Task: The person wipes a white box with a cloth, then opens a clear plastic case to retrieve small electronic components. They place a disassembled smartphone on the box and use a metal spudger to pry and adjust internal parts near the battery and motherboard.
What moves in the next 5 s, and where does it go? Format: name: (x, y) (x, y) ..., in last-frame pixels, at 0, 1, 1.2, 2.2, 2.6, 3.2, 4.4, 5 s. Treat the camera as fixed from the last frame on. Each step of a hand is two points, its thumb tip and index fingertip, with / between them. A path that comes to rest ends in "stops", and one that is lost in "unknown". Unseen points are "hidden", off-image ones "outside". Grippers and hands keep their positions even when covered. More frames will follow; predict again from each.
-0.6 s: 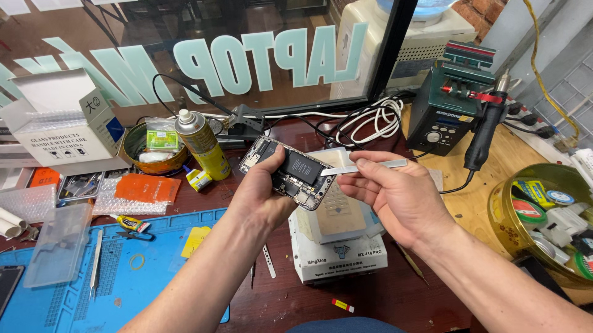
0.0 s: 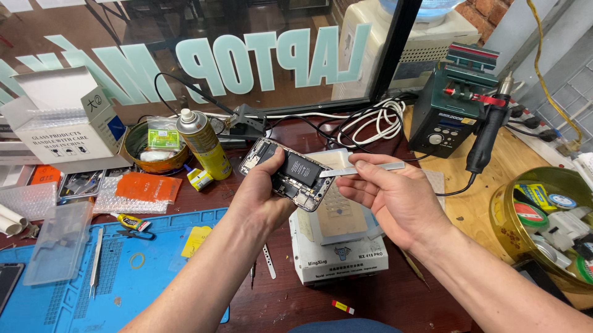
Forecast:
left hand: (277, 148)/(285, 152) (275, 152)/(287, 153) (276, 152)/(287, 154) (274, 146)/(285, 150) (279, 150)/(289, 153) (275, 153)/(286, 156) (283, 149)/(293, 152) (289, 152)/(298, 149)

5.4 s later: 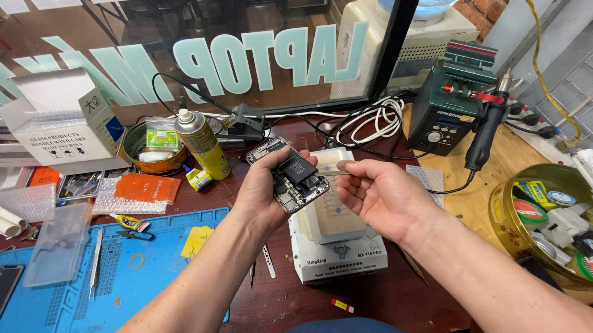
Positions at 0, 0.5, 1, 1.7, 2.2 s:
disassembled smartphone: (287, 174) (288, 176) (288, 179) (288, 171) (305, 176)
flat metal spudger: (352, 172) (352, 176) (351, 178) (362, 157) (352, 129)
left hand: (286, 147)/(295, 149) (288, 152)/(301, 153) (287, 156)/(301, 156) (281, 148)/(292, 150) (295, 152)/(310, 153)
right hand: (352, 164)/(345, 167) (351, 168)/(343, 170) (348, 170)/(342, 172) (361, 151)/(354, 150) (351, 122)/(339, 123)

